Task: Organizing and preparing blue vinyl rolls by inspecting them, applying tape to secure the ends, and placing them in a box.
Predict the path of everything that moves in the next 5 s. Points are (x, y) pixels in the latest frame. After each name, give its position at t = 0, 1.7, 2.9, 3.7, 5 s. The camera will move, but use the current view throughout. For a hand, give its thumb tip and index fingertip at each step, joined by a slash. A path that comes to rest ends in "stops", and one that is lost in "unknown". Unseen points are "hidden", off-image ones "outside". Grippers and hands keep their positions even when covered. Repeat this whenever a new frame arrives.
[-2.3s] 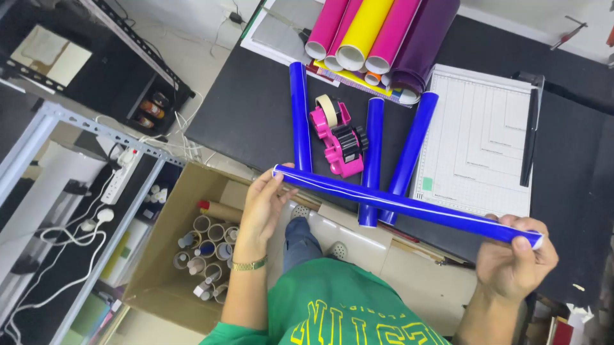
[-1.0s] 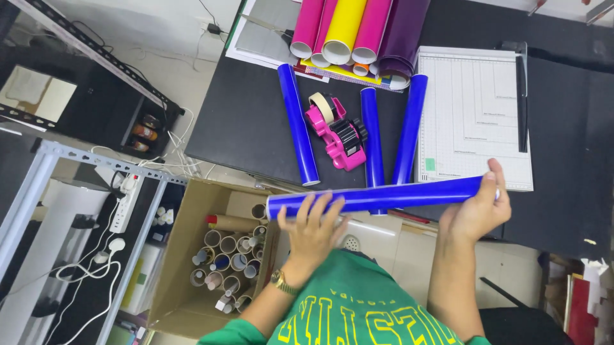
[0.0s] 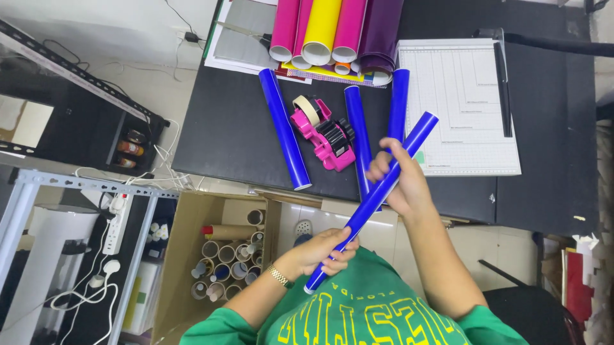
blue vinyl roll: (371, 203) (296, 193) (313, 155) (241, 159) (326, 202)
left hand: (351, 225)/(349, 247) (287, 184)/(305, 192) (307, 144)/(324, 163) (238, 146)/(252, 152) (345, 200)/(341, 197)
right hand: (394, 145)/(381, 144) (341, 155)/(341, 155) (315, 57)/(328, 53) (347, 156)/(344, 118) (371, 177)/(389, 140)

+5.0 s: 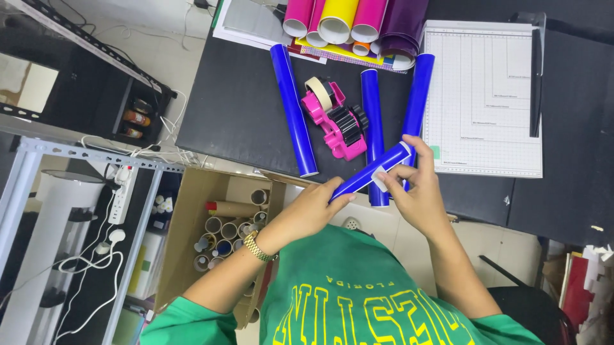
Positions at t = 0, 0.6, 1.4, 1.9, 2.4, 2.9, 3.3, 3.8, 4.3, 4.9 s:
blue vinyl roll: (331, 198) (339, 201) (343, 216) (312, 215) (228, 213) (249, 204) (271, 190) (287, 190) (294, 186) (292, 181)
left hand: (352, 198)/(348, 193) (359, 202)/(351, 193) (353, 199)/(363, 211) (306, 193)/(321, 215) (206, 191)/(224, 182) (251, 236)/(267, 213) (274, 229)/(298, 227) (313, 254)/(310, 256) (304, 243)/(317, 241) (316, 254)/(315, 227)
right hand: (381, 175)/(405, 136) (368, 175)/(424, 134) (385, 167)/(358, 155) (335, 148)/(321, 145) (361, 104)/(347, 103) (371, 113)/(366, 114) (350, 142)/(349, 142) (355, 143)/(354, 138) (301, 219)/(297, 185) (297, 242)/(293, 206)

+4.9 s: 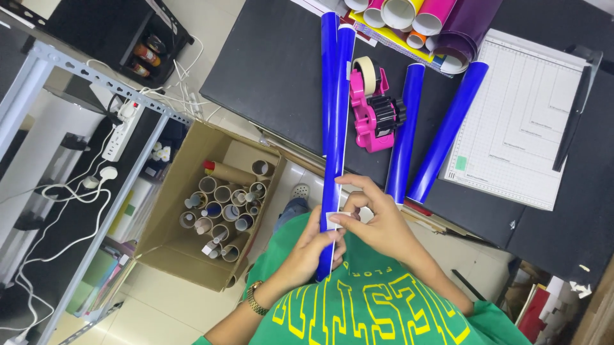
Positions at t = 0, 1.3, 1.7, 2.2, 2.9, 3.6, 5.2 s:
blue vinyl roll: (335, 156) (337, 136) (342, 135) (324, 117) (350, 120) (459, 218) outside
left hand: (340, 235)/(342, 208) (348, 222)/(346, 203) (351, 223)/(349, 203) (347, 221)/(337, 190) (339, 220)/(344, 183) (406, 226)/(436, 259) unknown
right hand: (330, 218)/(334, 182) (337, 212)/(342, 179) (334, 203)/(357, 184) (332, 210)/(339, 213) (326, 201)/(340, 203) (408, 250)/(397, 231) outside

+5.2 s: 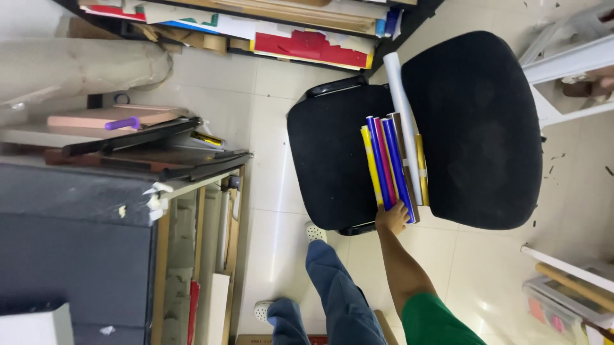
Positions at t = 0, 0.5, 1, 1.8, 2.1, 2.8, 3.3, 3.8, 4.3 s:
right hand: (380, 203)/(397, 200) (316, 232)/(315, 211) outside outside outside outside outside outside outside

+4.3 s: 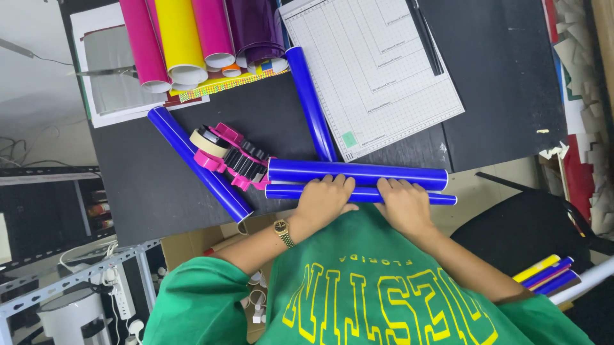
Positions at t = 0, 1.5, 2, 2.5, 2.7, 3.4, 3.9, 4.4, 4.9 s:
blue vinyl roll: (362, 195) (364, 187) (366, 186) (366, 185) (363, 181) (364, 178) (363, 173) (369, 167) (366, 168)
left hand: (351, 210)/(344, 189) (352, 179)/(351, 183) (356, 178)/(357, 182) (360, 176)/(360, 180) (352, 182)/(350, 182) (354, 173)/(354, 176) (354, 173)/(352, 171) (363, 166)/(363, 165) (359, 170)/(357, 169)
right hand: (381, 204)/(385, 194) (367, 196)/(376, 184) (368, 195)/(378, 184) (367, 192)/(377, 183) (365, 192)/(372, 177) (369, 188)/(374, 168) (372, 184)/(374, 165) (372, 180)/(381, 167) (375, 177)/(378, 161)

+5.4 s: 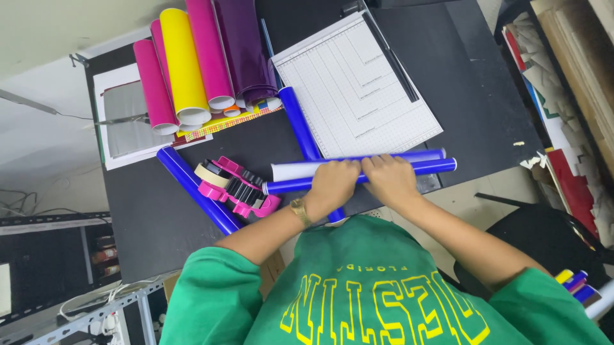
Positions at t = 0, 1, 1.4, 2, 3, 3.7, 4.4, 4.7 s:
blue vinyl roll: (361, 176) (359, 168) (361, 166) (362, 166) (424, 161) (419, 186) (408, 169) (393, 168)
left hand: (351, 174)/(351, 174) (353, 173)/(347, 171) (356, 168)/(353, 168) (354, 167)/(356, 157) (425, 192)/(421, 182) (405, 169)/(402, 187) (382, 189)/(377, 184) (355, 170)/(363, 173)
right hand: (366, 182)/(370, 169) (372, 169)/(368, 158) (376, 169)/(371, 154) (376, 168)/(372, 156) (404, 155)/(425, 154) (394, 190)/(408, 189) (523, 141)/(540, 121) (499, 152)/(487, 127)

